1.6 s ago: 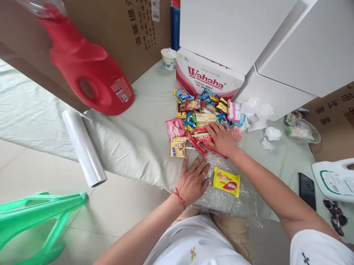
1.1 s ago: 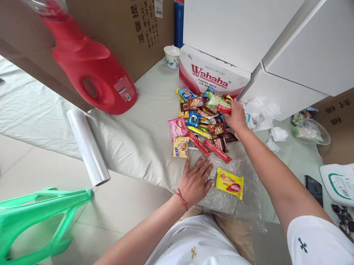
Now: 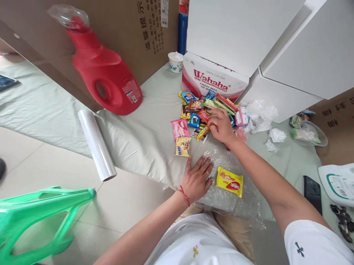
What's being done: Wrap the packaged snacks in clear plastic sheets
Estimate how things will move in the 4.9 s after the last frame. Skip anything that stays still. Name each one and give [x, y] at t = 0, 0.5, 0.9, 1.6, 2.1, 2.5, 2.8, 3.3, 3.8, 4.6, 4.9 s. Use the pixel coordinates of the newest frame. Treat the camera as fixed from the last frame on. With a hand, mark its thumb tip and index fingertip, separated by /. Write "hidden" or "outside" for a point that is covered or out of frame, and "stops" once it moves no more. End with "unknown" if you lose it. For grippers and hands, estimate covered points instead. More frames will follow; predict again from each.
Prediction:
yellow Nabati wafer packet: [230, 182] [230, 182] [230, 182] [230, 182] [230, 182] [224, 181] [223, 187] [245, 187] [249, 190] [249, 182] [239, 183]
yellow Nabati wafer packet: hidden hidden hidden [248, 170] [228, 181] [225, 178] [224, 185] [248, 187] [250, 188] [251, 180] [241, 180]
large clear plastic sheet: [232, 195] [232, 195] [232, 195] [232, 195] [232, 195] [232, 195] [232, 195] [236, 200] [241, 205] [244, 192] [240, 191]
yellow snack stick: [203, 132] [192, 136] stops
right hand: [211, 125]/[207, 126] [213, 137]/[211, 137] unknown

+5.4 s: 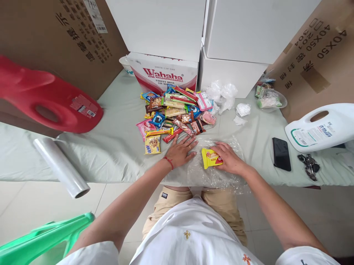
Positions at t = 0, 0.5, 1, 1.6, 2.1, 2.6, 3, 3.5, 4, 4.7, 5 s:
yellow Nabati wafer packet: [211, 160] [211, 158] [213, 160] [219, 158] [219, 158] [219, 158] [219, 158] [219, 158] hidden hidden hidden
yellow Nabati wafer packet: [212, 158] [215, 156] [214, 157] [219, 156] [219, 156] [219, 156] [219, 156] [219, 156] [211, 158] [215, 161] [215, 161]
large clear plastic sheet: [216, 167] [216, 167] [216, 167] [216, 167] [216, 163] [217, 157] [222, 152] [221, 154] [219, 156] [216, 161] [216, 160]
left hand: [195, 153]/[199, 142] [195, 153]/[198, 141] [195, 153]/[198, 142] [189, 162]/[197, 150] [197, 177]/[203, 175] [194, 160]/[196, 154] [215, 156]/[218, 151] [209, 152]/[211, 147] [204, 152]/[204, 147] [192, 146]/[188, 145] [197, 157]/[191, 160]
right hand: [214, 166]/[208, 148] [216, 166]/[213, 148] [218, 164]/[212, 149] [232, 190]/[232, 170] [244, 172]/[238, 170] [230, 144]/[231, 146] [234, 142]/[232, 138] [212, 140]/[210, 140] [216, 156]/[210, 156] [214, 164]/[206, 161] [216, 166]/[208, 159]

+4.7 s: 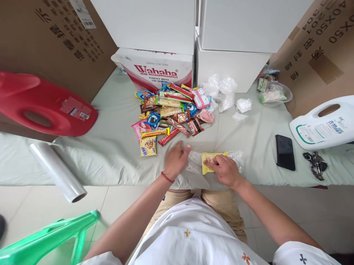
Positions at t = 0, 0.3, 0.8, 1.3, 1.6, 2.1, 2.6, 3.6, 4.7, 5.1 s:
large clear plastic sheet: [215, 161] [214, 161] [221, 158] [226, 164] [225, 163] [212, 156] [211, 160] [214, 164] [212, 162] [212, 160]
left hand: [189, 147]/[185, 146] [194, 158]/[188, 162] [212, 158]/[217, 156] [214, 163]/[217, 157] [215, 164]/[218, 159] [214, 165]/[217, 159] [199, 156]/[198, 147] [206, 160]/[210, 154] [207, 169]/[211, 154] [213, 169]/[212, 155]
right hand: [212, 165]/[204, 162] [214, 168]/[205, 161] [221, 173]/[213, 168] [232, 154]/[232, 158] [232, 156]/[234, 159] [216, 153]/[211, 151] [205, 170]/[204, 157] [229, 176]/[222, 169] [219, 177]/[216, 166] [219, 171]/[214, 169]

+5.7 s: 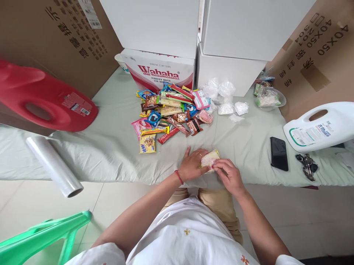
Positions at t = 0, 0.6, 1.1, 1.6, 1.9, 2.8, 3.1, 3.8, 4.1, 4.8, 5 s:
yellow Nabati wafer packet: [210, 160] [210, 160] [209, 161] [212, 162] [212, 162] [205, 163] [207, 158] [193, 163] [197, 160] [197, 161] [229, 154]
large clear plastic sheet: [210, 160] [210, 160] [209, 161] [212, 162] [212, 162] [205, 163] [207, 158] [193, 163] [197, 160] [197, 161] [229, 154]
left hand: [209, 167]/[210, 154] [209, 168]/[210, 154] [203, 163]/[207, 151] [208, 162]/[212, 153] [215, 169]/[211, 155] [204, 175]/[205, 148] [177, 159]/[184, 150] [197, 157]/[194, 153] [184, 147]/[191, 148] [204, 155]/[201, 154] [187, 159]/[185, 156]
right hand: [216, 169]/[212, 168] [216, 168]/[212, 167] [208, 181]/[203, 171] [207, 189]/[202, 175] [217, 184]/[210, 178] [207, 171]/[202, 153] [208, 166]/[205, 150] [197, 166]/[196, 157] [201, 161]/[199, 152] [204, 169]/[205, 156] [236, 157]/[236, 151]

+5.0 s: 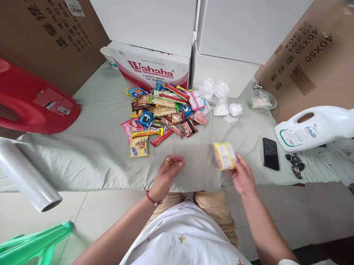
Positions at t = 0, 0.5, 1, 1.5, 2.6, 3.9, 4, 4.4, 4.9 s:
yellow Nabati wafer packet: [225, 156] [263, 102] stops
large clear plastic sheet: [225, 156] [263, 102] stops
crumpled clear plastic sheet: [236, 109] [236, 109] [236, 109] [234, 114] [226, 136] [185, 160] [189, 158] [193, 158] [202, 160]
crumpled clear plastic wad: [221, 110] [221, 110] [221, 110] [221, 110] [218, 122] stops
left hand: [183, 163]/[180, 159] [147, 176]/[141, 182] [149, 173]/[144, 177] [154, 174]/[154, 174] [203, 123]/[201, 120] [187, 163]/[185, 163] [183, 161]/[180, 164] [180, 158]/[176, 157] [196, 165]/[198, 167]
right hand: [232, 159]/[232, 153] [262, 102]/[260, 108] [238, 115]/[239, 115] [237, 114]/[240, 117] [227, 139]/[231, 143] [192, 157]/[191, 155] [199, 153]/[201, 152] [205, 153]/[209, 155] [213, 157]/[207, 158]

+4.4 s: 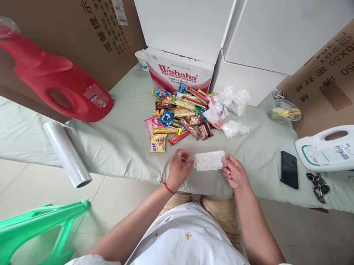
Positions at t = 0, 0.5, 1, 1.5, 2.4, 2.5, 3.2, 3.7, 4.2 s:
crumpled clear plastic sheet: [209, 160] [217, 164] [213, 175] [216, 168] [211, 167] [211, 169] [205, 169] [199, 174] [197, 167]
left hand: [197, 159]/[192, 158] [210, 169]/[212, 171] [204, 168]/[202, 171] [195, 166]/[190, 157] [196, 164]/[194, 164] [197, 166]/[196, 166] [187, 158]/[187, 161] [187, 161]/[188, 165] [177, 155]/[177, 158]
right hand: [222, 158]/[224, 161] [230, 163]/[222, 162] [221, 175]/[221, 172] [219, 166]/[219, 167] [227, 168]/[226, 168] [229, 168]/[226, 168] [229, 179]/[227, 180] [204, 167]/[204, 158] [223, 161]/[223, 161]

